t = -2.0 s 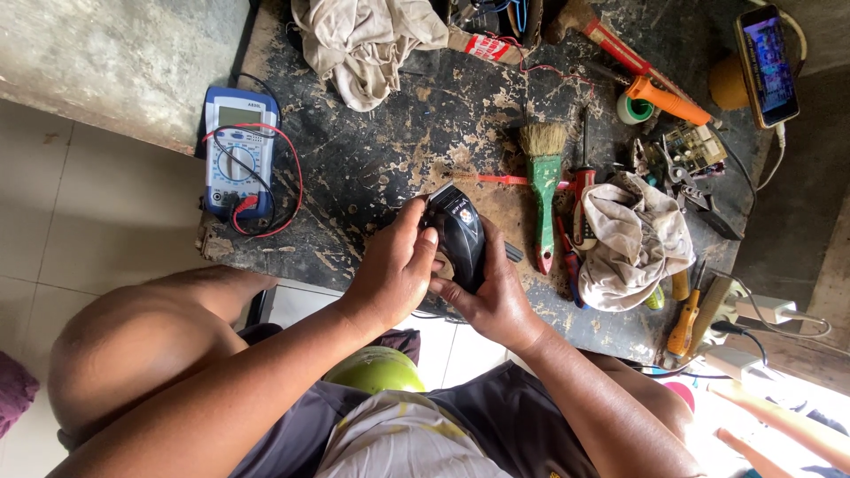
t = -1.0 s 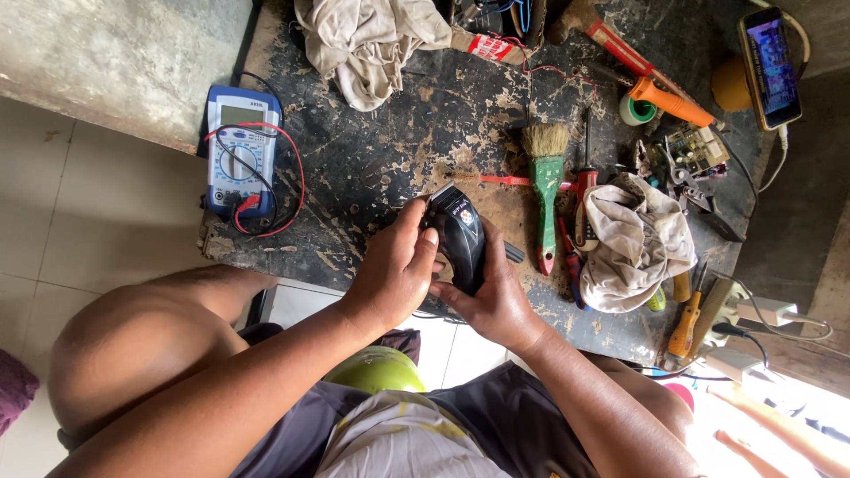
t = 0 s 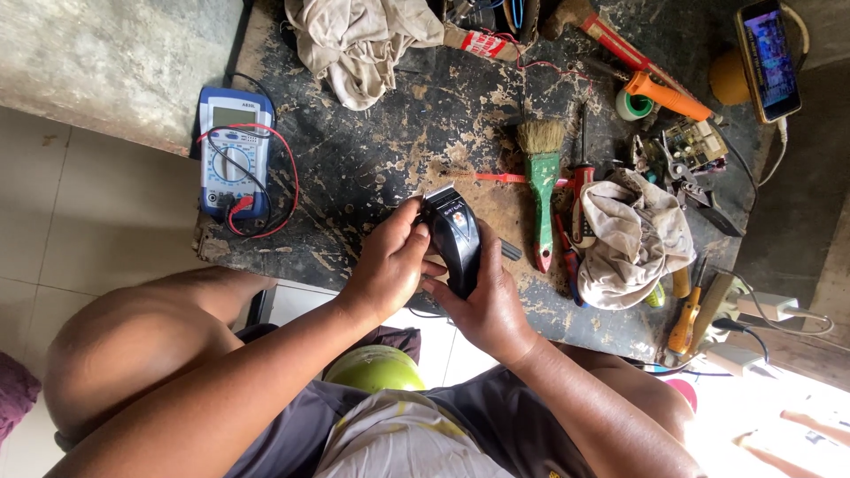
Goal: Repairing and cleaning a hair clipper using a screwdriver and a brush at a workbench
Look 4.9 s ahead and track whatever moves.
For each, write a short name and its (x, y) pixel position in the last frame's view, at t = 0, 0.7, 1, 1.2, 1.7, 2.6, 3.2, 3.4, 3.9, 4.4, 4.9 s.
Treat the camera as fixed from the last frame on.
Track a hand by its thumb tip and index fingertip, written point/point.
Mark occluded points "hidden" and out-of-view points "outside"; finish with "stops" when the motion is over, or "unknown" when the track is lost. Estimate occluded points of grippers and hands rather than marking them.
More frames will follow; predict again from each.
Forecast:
black hair clipper: (456, 236) (454, 237) (453, 237) (452, 237) (451, 237) (450, 237) (447, 230) (417, 225) (406, 222) (404, 223) (412, 225)
small black screwdriver: (509, 250) (509, 250) (509, 250) (509, 250) (509, 250) (509, 250) (509, 250) (509, 250) (485, 254) (462, 257) (447, 251)
left hand: (423, 226)/(434, 201) (421, 226)/(442, 208) (423, 226)/(444, 211) (422, 227)/(443, 211) (419, 228)/(438, 211) (418, 227)/(438, 210) (447, 216)/(433, 171) (403, 189)/(413, 167) (388, 179)/(423, 182) (401, 192)/(410, 158) (422, 199)/(428, 166)
right hand: (427, 285)/(473, 222) (434, 283)/(479, 224) (430, 282)/(476, 225) (429, 281)/(476, 224) (431, 282)/(475, 223) (430, 282)/(475, 224) (423, 290)/(481, 209) (455, 272)/(461, 225) (476, 245)/(469, 221) (465, 271)/(444, 243) (465, 265)/(444, 249)

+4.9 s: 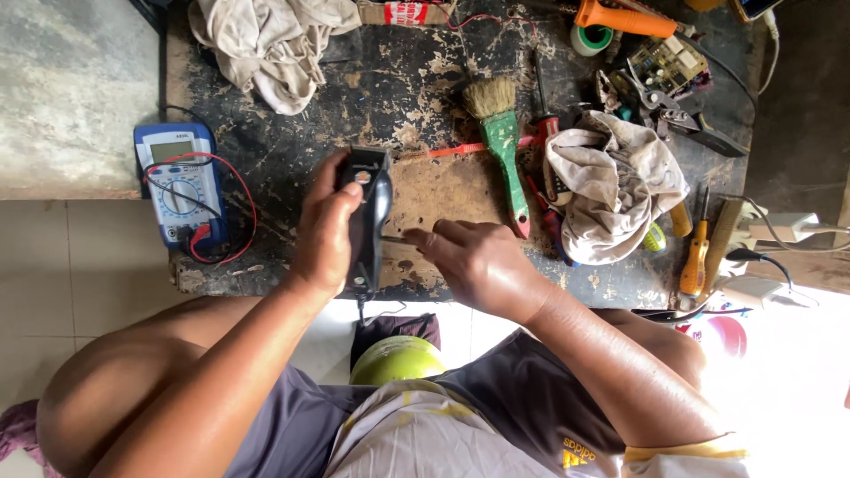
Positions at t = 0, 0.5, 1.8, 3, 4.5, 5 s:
black hair clipper: (367, 220) (399, 207) (403, 211) (404, 213) (420, 211) (419, 214)
left hand: (367, 192)/(371, 156) (400, 193)/(373, 168) (402, 195)/(379, 183) (403, 202)/(381, 184) (398, 210)/(401, 168) (387, 204)/(396, 176)
right hand: (430, 249)/(405, 237) (397, 266)/(421, 190) (399, 262)/(410, 184) (399, 269)/(413, 182) (404, 266)/(443, 181) (406, 268)/(435, 192)

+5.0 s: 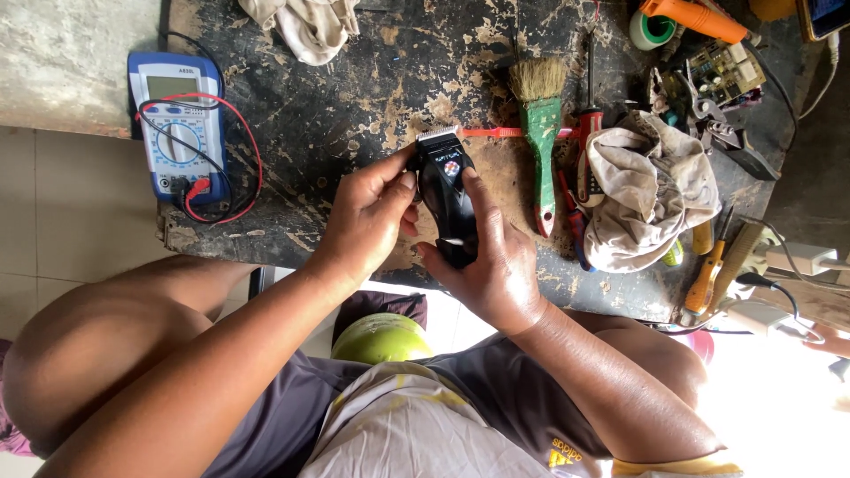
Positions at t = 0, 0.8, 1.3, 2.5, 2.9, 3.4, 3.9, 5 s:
black hair clipper: (448, 194) (441, 194) (449, 194) (449, 193) (449, 193) (450, 191) (449, 188) (397, 172)
left hand: (414, 179)/(426, 148) (407, 181)/(399, 130) (402, 188)/(376, 101) (403, 189)/(379, 92) (402, 187)/(381, 90) (408, 191)/(390, 91) (431, 197)/(410, 139) (390, 177)/(409, 161)
right hand: (424, 250)/(472, 173) (415, 245)/(455, 167) (421, 255)/(474, 167) (421, 256)/(475, 173) (421, 255)/(474, 172) (422, 254)/(477, 170) (423, 249)/(480, 170) (465, 226)/(482, 174)

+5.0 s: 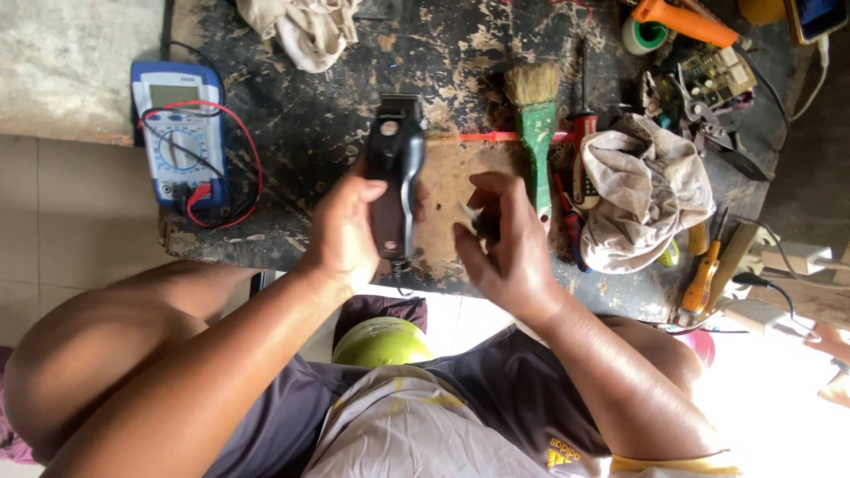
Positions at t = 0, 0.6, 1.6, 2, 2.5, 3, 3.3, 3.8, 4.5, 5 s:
black hair clipper: (393, 177) (398, 191) (375, 198) (386, 210) (394, 182) (394, 180) (396, 180) (395, 184) stops
small black screwdriver: (478, 219) (494, 195) (462, 197) (480, 220) stops
screwdriver with red-and-white striped handle: (584, 134) (584, 134) (584, 134) (585, 123) (619, 123) (556, 237) (549, 232) (543, 235) (545, 237) (533, 238)
left hand: (386, 182)/(405, 166) (404, 177)/(407, 188) (397, 173)/(387, 177) (399, 165)/(401, 170) (423, 193)/(402, 168) (422, 198)/(398, 166) (420, 196)/(393, 164) (419, 200)/(385, 173) stops
right hand: (462, 229)/(477, 178) (479, 204)/(476, 176) (468, 209)/(470, 195) (556, 163)/(561, 155) (629, 137)/(636, 122) (565, 258)/(566, 218) (553, 255)/(548, 218) (548, 257)/(540, 221) (549, 258)/(539, 221) (546, 258)/(532, 226)

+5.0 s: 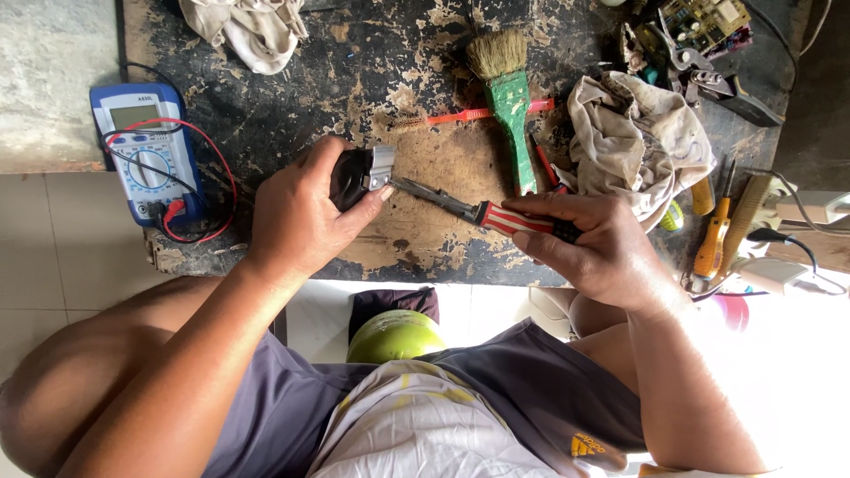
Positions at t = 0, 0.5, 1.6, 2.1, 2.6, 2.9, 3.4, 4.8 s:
screwdriver with red-and-white striped handle: (503, 219) (499, 221) (503, 211) (491, 216) (492, 219) (496, 221) (494, 220) (485, 216)
right hand: (522, 238)/(507, 205) (508, 243)/(499, 207) (526, 218)/(502, 202) (515, 228)/(493, 202) (513, 230)/(488, 204) (516, 230)/(492, 201) (513, 231)/(488, 202) (505, 220)/(481, 209)

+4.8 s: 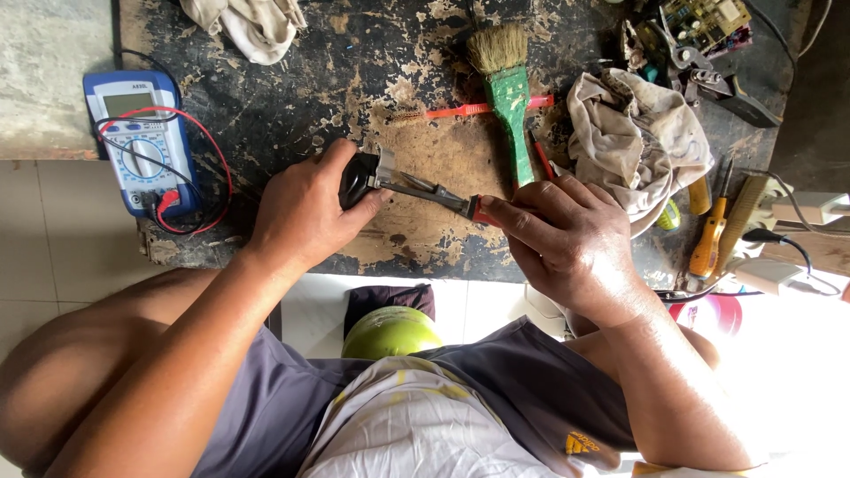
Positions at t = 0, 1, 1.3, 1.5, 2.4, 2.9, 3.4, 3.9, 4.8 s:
black hair clipper: (363, 178) (357, 174) (364, 159) (380, 188) (424, 150) (421, 155) (415, 166) (409, 175) (402, 174)
screwdriver with red-and-white striped handle: (486, 210) (497, 209) (526, 151) (524, 133) (539, 107) stops
left hand: (384, 196)/(349, 167) (384, 186)/(339, 167) (378, 181)/(374, 134) (397, 181)/(387, 147) (395, 138)/(390, 126) (386, 150)/(386, 130) (354, 131)/(391, 126) (350, 132)/(387, 103) (346, 134)/(374, 99)
right hand: (505, 214)/(482, 203) (517, 211)/(497, 198) (536, 180)/(537, 142) (521, 156)/(534, 125) (414, 200)/(443, 141) (404, 209)/(441, 138) (402, 224)/(438, 142) (400, 234)/(432, 149) (394, 239)/(434, 122)

